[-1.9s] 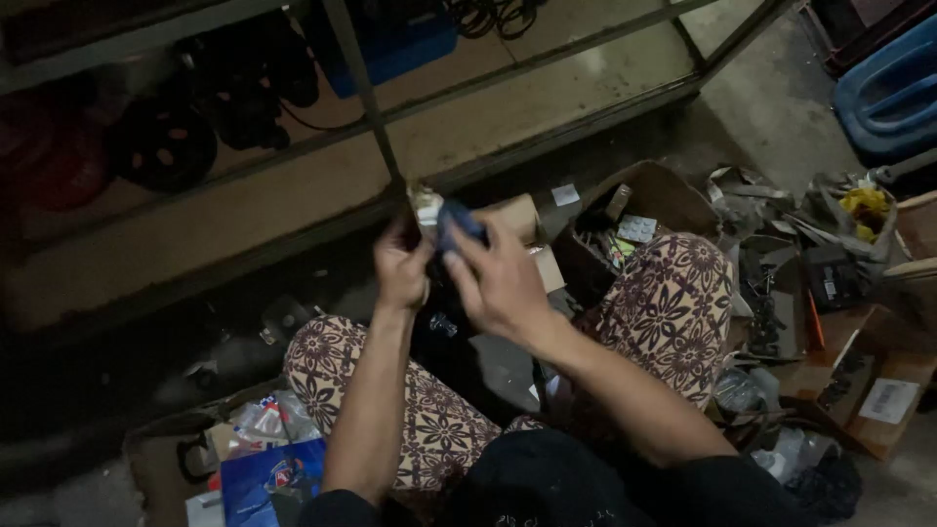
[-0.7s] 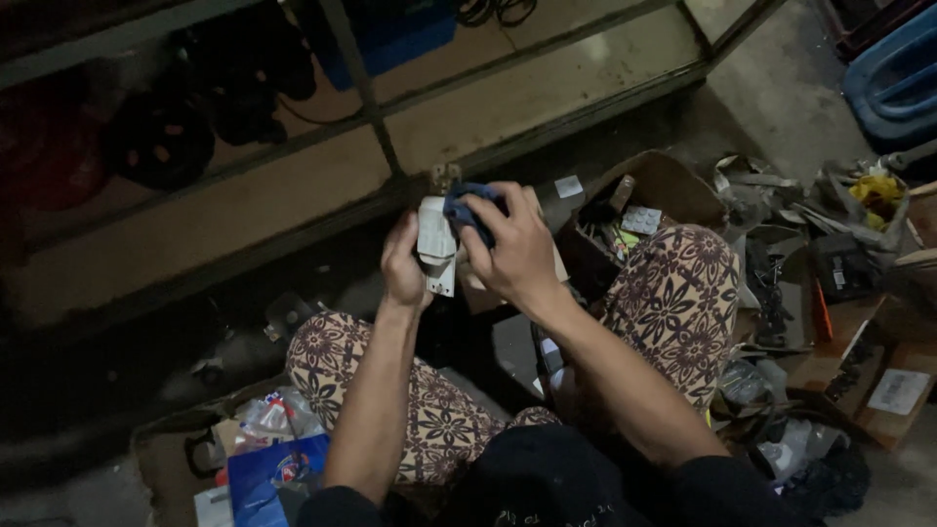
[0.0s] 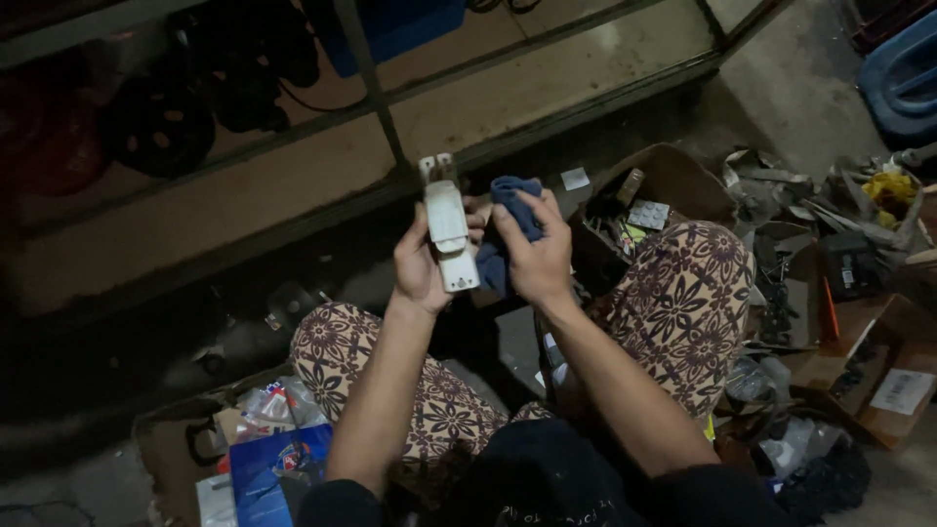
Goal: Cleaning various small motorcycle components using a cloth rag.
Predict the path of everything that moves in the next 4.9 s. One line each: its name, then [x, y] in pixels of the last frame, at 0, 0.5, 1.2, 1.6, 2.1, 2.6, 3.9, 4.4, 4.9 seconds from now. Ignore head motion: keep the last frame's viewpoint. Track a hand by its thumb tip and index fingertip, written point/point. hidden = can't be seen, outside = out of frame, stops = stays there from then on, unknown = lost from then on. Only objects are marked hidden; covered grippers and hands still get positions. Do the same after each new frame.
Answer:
white metal ballast component: [447, 218] [443, 215] [427, 209] [432, 211] [426, 210] [428, 216] [438, 207] [439, 213] [406, 210]
blue cloth rag: [508, 222] [494, 238] [506, 242] [479, 233] [472, 237] [489, 240] [478, 240] [478, 246] [487, 256]
left hand: [416, 205]/[455, 191] [425, 211]/[440, 195] [416, 209]/[418, 188] [428, 212]/[424, 191] [416, 205]/[418, 189] [414, 209]/[426, 195] [438, 211]/[433, 186] [433, 212]/[425, 188] [384, 205]/[407, 186]
right hand: [496, 211]/[503, 195] [460, 250]/[481, 226] [483, 248]/[493, 235] [468, 253]/[469, 229] [457, 250]/[464, 231] [481, 228]/[484, 219] [480, 277]/[469, 248] [480, 274]/[485, 249] [507, 249]/[525, 246]

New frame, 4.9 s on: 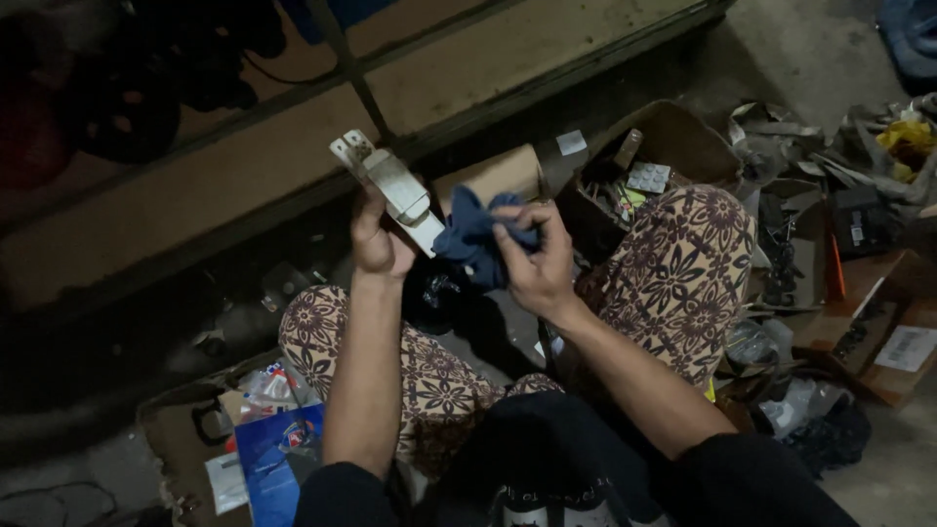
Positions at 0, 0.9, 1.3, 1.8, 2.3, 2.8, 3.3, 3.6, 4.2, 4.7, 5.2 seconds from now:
white metal ballast component: [394, 189] [409, 192] [418, 193] [397, 189] [404, 189] [420, 196] [418, 194] [419, 192] [423, 192] [438, 190] [462, 190]
blue cloth rag: [480, 236] [462, 229] [462, 230] [479, 255] [460, 238] [459, 230] [463, 229] [456, 226] [471, 243] [499, 234] [475, 224]
left hand: [370, 185]/[394, 164] [392, 192]/[407, 170] [401, 183]/[420, 172] [376, 183]/[393, 164] [386, 182]/[395, 167] [399, 185]/[403, 173] [400, 183]/[408, 170] [399, 185]/[411, 173] [411, 194]/[412, 168] [448, 198]/[430, 170] [454, 203]/[471, 189]
right hand: [501, 227]/[520, 223] [473, 253]/[466, 227] [479, 256]/[461, 244] [488, 250]/[503, 236] [459, 253]/[476, 248] [459, 251]/[480, 249] [463, 251]/[482, 241] [466, 258]/[483, 255] [458, 250]/[479, 243] [530, 195]/[525, 178] [478, 203]/[481, 188]

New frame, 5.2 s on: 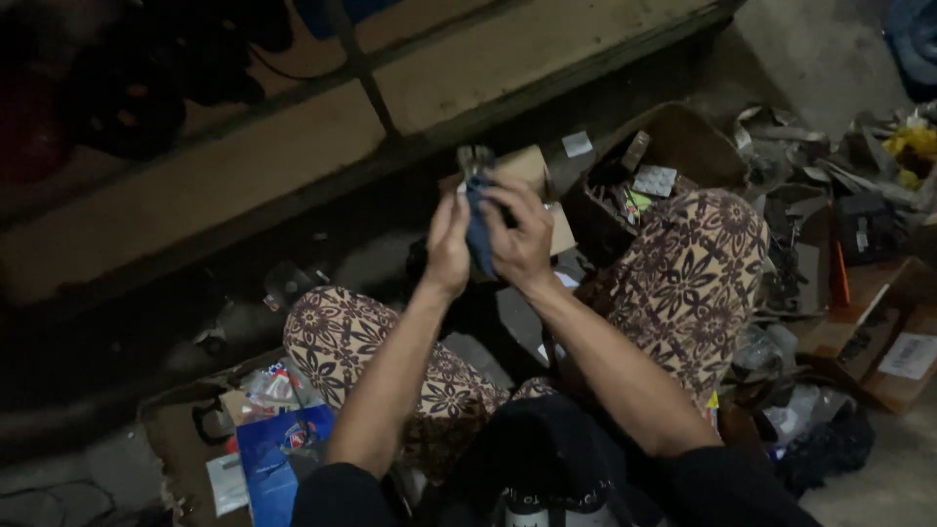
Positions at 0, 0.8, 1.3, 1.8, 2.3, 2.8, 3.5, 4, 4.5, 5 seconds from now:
white metal ballast component: [467, 187] [482, 221] [491, 241] [474, 238] [434, 189] [409, 203] [425, 205] [422, 170] [479, 199] [516, 210]
blue cloth rag: [480, 221] [490, 197] [523, 214] [508, 183] [445, 218] [446, 231] [484, 223] [445, 230] [490, 236] [502, 245]
left hand: [459, 200]/[476, 186] [465, 207]/[476, 192] [485, 207]/[493, 223] [463, 196]/[487, 193] [411, 180]/[448, 180] [376, 179]/[407, 168] [392, 188]/[420, 185] [399, 178]/[441, 186] [482, 207]/[476, 194] [439, 186]/[465, 172]
right hand: [484, 200]/[486, 185] [463, 226]/[471, 207] [550, 146]/[531, 163] [498, 150]/[509, 154] [428, 239]/[440, 218] [448, 228]/[448, 204] [514, 167]/[508, 163] [451, 220]/[453, 203] [496, 211]/[481, 201] [536, 206]/[511, 203]

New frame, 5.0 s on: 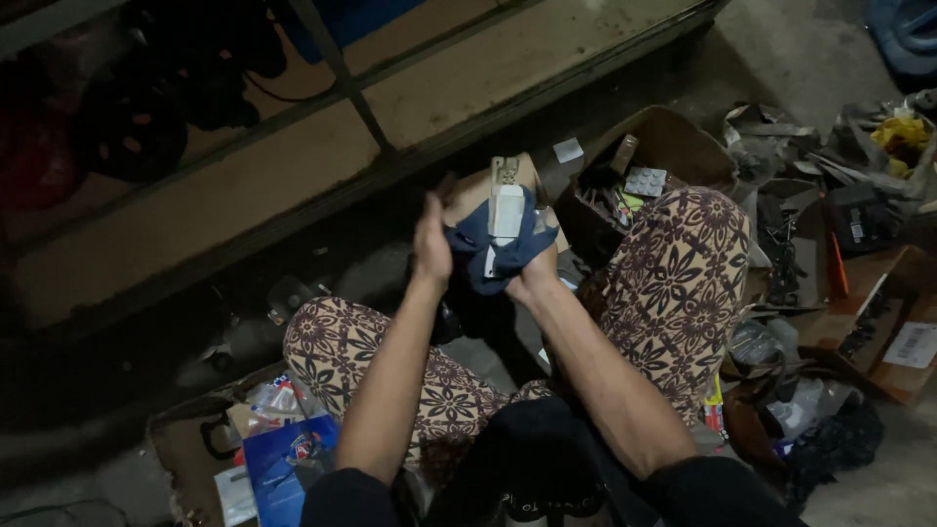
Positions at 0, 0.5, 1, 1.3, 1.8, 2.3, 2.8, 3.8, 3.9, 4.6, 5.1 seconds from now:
white metal ballast component: [507, 214] [509, 205] [521, 210] [501, 222] [492, 226] [513, 214] [528, 207] [533, 199] [534, 197] [547, 195] [537, 188]
blue cloth rag: [495, 249] [488, 254] [508, 250] [503, 263] [503, 256] [517, 257] [520, 248] [480, 226] [477, 232] [515, 237] [501, 227]
left hand: [429, 194]/[455, 179] [438, 220]/[483, 204] [495, 244]/[508, 219] [494, 244]/[511, 239] [508, 259]/[514, 230] [516, 260]/[517, 222] [509, 258]/[513, 228] [493, 230]/[488, 216] [484, 220]/[483, 213] [496, 278]/[518, 234] [496, 271]/[495, 218]
right hand: [526, 208]/[502, 207] [524, 209]/[503, 206] [538, 210]/[526, 185] [516, 229]/[508, 199] [521, 195]/[511, 173] [521, 195]/[510, 184] [546, 174]/[528, 170] [576, 173]/[553, 159] [575, 176]/[550, 161] [571, 179]/[568, 157] [545, 186]/[558, 158]

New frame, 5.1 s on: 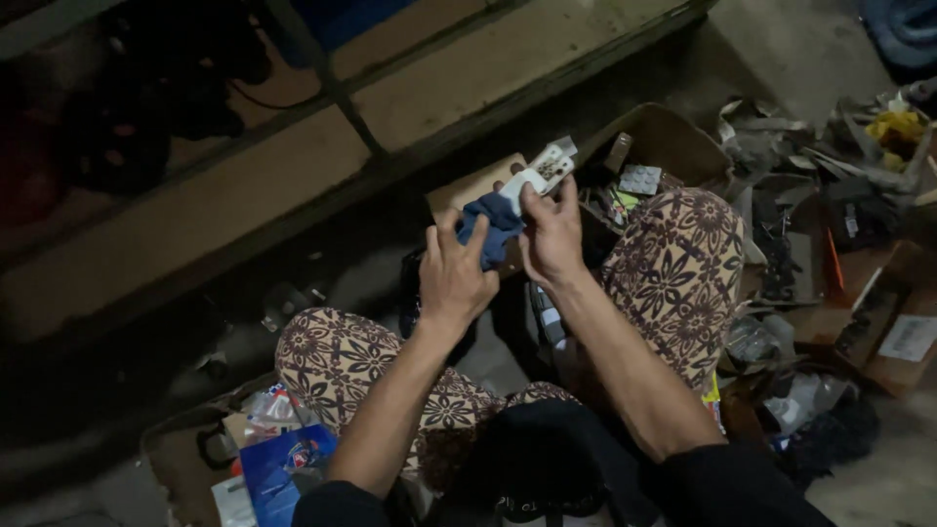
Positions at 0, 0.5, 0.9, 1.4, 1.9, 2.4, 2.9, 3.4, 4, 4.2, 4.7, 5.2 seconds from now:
white metal ballast component: [524, 187] [534, 191] [534, 209] [502, 209] [485, 220] [487, 251] [499, 256] [507, 258] [503, 269] [489, 265] [514, 262] [511, 269]
blue cloth rag: [489, 227] [498, 235] [439, 230] [478, 230] [468, 224] [432, 230] [452, 246] [474, 217] [479, 221] [460, 217] [467, 228] [474, 225]
left hand: [485, 271]/[483, 219] [505, 270]/[507, 232] [405, 213]/[440, 207] [497, 244]/[487, 225] [478, 224]/[470, 204] [392, 208]/[410, 206] [464, 223]/[472, 222] [483, 234]/[479, 213] [490, 241]/[478, 223] [473, 237]/[453, 228] [470, 237]/[468, 224] [488, 230]/[467, 230]
right hand: [532, 186]/[545, 157] [544, 191]/[557, 166] [558, 191]/[554, 164] [503, 224]/[504, 189] [487, 236]/[485, 203] [508, 234]/[491, 208] [512, 231]/[489, 221] [516, 231]/[497, 225] [512, 244]/[497, 240] [501, 244]/[487, 236] [528, 237]/[510, 231] [523, 244]/[505, 235]

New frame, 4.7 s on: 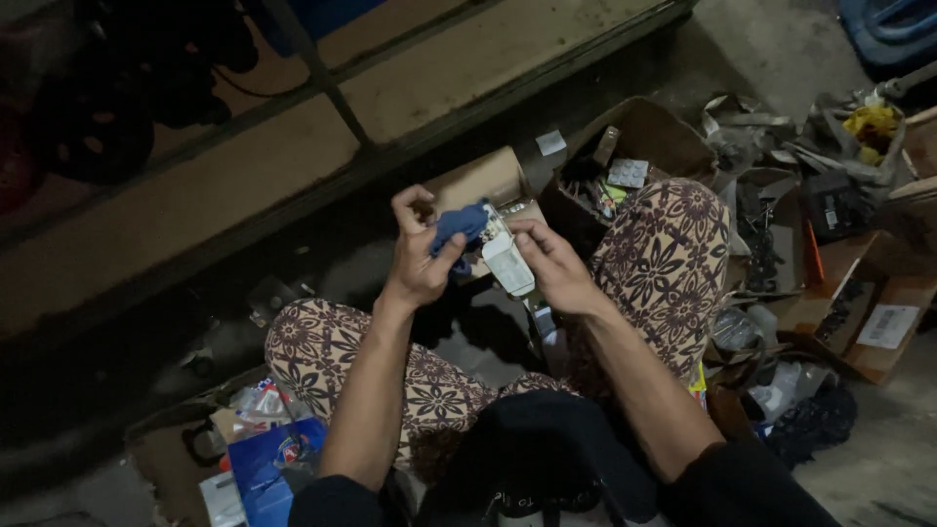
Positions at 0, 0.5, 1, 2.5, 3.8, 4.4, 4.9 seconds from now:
white metal ballast component: [507, 263] [503, 270] [523, 246] [437, 240] [453, 217] [458, 243] [395, 245]
blue cloth rag: [458, 230] [465, 227] [474, 239] [463, 220] [486, 195] [502, 188] [408, 205]
left hand: [461, 239]/[459, 225] [480, 232]/[458, 232] [472, 230]/[470, 224] [423, 225]/[447, 221] [484, 251]/[455, 204] [479, 247]/[471, 205] [387, 227]/[409, 199]
right hand: [520, 238]/[501, 231] [515, 244]/[496, 235] [549, 228]/[528, 218] [496, 224]/[500, 197] [483, 229]/[493, 204] [553, 152]/[511, 148] [424, 243]/[426, 218]

